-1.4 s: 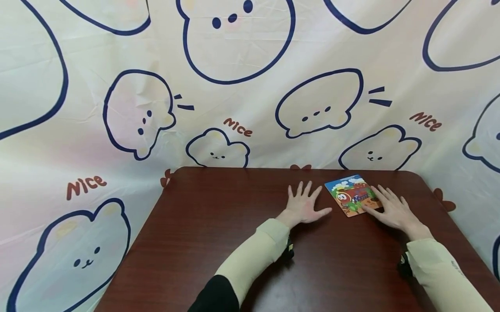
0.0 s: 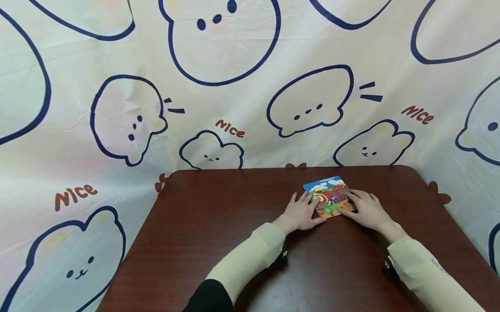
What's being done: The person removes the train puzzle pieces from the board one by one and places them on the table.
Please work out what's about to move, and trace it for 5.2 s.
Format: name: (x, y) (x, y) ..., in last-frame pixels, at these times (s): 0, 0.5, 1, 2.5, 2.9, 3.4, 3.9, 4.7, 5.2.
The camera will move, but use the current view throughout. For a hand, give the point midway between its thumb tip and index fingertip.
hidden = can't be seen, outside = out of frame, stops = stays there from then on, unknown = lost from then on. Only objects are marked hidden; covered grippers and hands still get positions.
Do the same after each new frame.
colorful train puzzle board: (329, 196) (304, 201) (291, 206) (270, 210) stops
puzzle piece with cloud and red wagon: (336, 184) (314, 191) (301, 195) (281, 199) stops
puzzle piece with blue sky and cloud: (325, 186) (302, 192) (288, 196) (269, 199) stops
puzzle corner piece with sky and greenery: (313, 190) (289, 194) (276, 197) (257, 200) stops
puzzle piece with red wagon and cactus: (341, 194) (318, 201) (304, 206) (283, 210) stops
left hand: (318, 208) (289, 212) (275, 215) unknown
right hand: (337, 201) (316, 203) (300, 208) (280, 214) (280, 214) (282, 204) (280, 202) (277, 198) (273, 198)

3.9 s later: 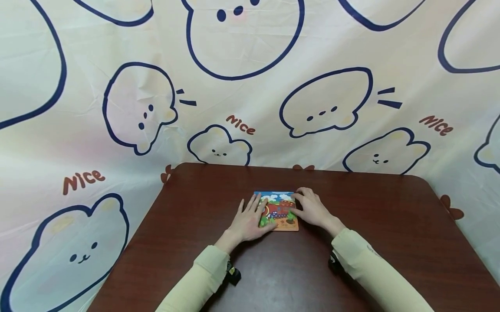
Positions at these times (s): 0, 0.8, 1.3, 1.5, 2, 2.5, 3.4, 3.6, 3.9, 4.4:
puzzle piece with cloud and red wagon: (287, 200) (287, 200) (288, 200) (288, 200) (288, 199) (287, 200) (310, 202) (315, 202) (322, 203) (330, 203)
right hand: (286, 203) (283, 199) (279, 199) (279, 199) (280, 197) (282, 197) (306, 199) (311, 199) (318, 200) (328, 202)

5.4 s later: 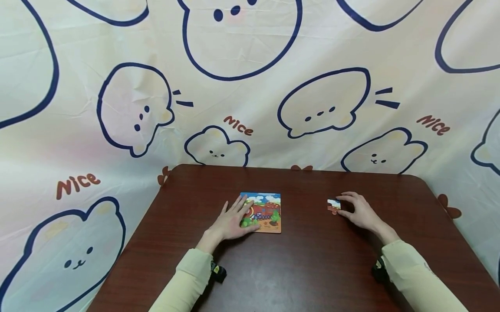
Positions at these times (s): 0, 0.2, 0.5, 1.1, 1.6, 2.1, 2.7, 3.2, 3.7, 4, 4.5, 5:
puzzle piece with blue sky and cloud: (263, 200) (262, 200) (260, 200) (260, 200) (260, 200) (260, 200) (260, 199) (260, 199) (260, 199) (260, 198) (265, 195) (282, 193)
right hand: (332, 205) (334, 200) (326, 195) (287, 191) (268, 194) (262, 198) (259, 198) (259, 200) (257, 198) (257, 197) (263, 194) (280, 193)

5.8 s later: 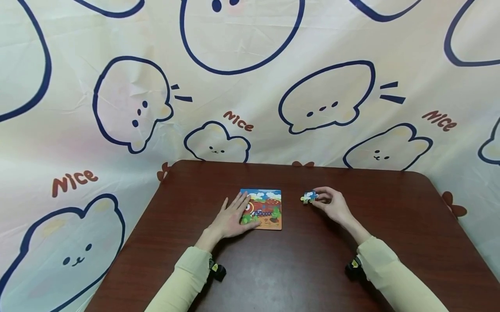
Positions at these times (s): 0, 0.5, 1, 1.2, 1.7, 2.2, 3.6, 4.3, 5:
right hand: (308, 196) (312, 199) (313, 201) (314, 201) (314, 193) (292, 184) (247, 197) stops

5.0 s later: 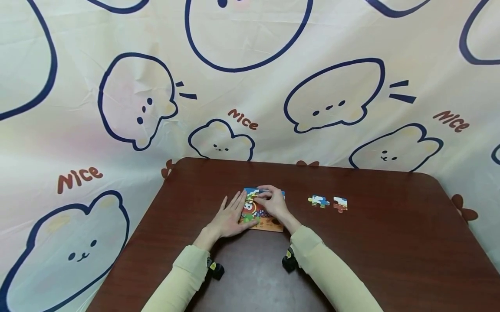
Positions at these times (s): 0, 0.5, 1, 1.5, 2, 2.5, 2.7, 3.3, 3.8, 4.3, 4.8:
puzzle corner piece with sky and greenery: (253, 194) (276, 191) (298, 194) (301, 198) stops
right hand: (250, 193) (274, 189) (297, 192) (301, 195) (301, 197) (285, 202) (272, 211) (269, 208) stops

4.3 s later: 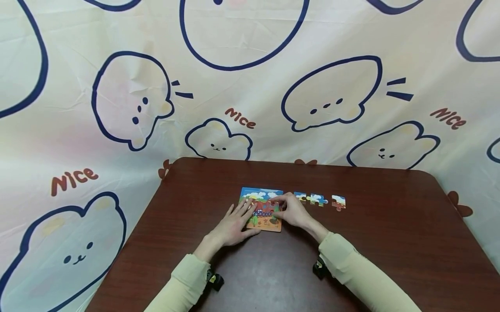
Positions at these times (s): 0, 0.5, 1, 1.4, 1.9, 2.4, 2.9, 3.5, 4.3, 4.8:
puzzle piece with red wagon and cactus: (274, 209) (274, 208) (274, 209) (273, 209) (273, 207) (279, 206) (302, 207) (336, 216) (340, 218) (341, 219)
right hand: (266, 207) (268, 206) (266, 208) (266, 207) (267, 208) (277, 204) (300, 207) (332, 216) (338, 221) (326, 204)

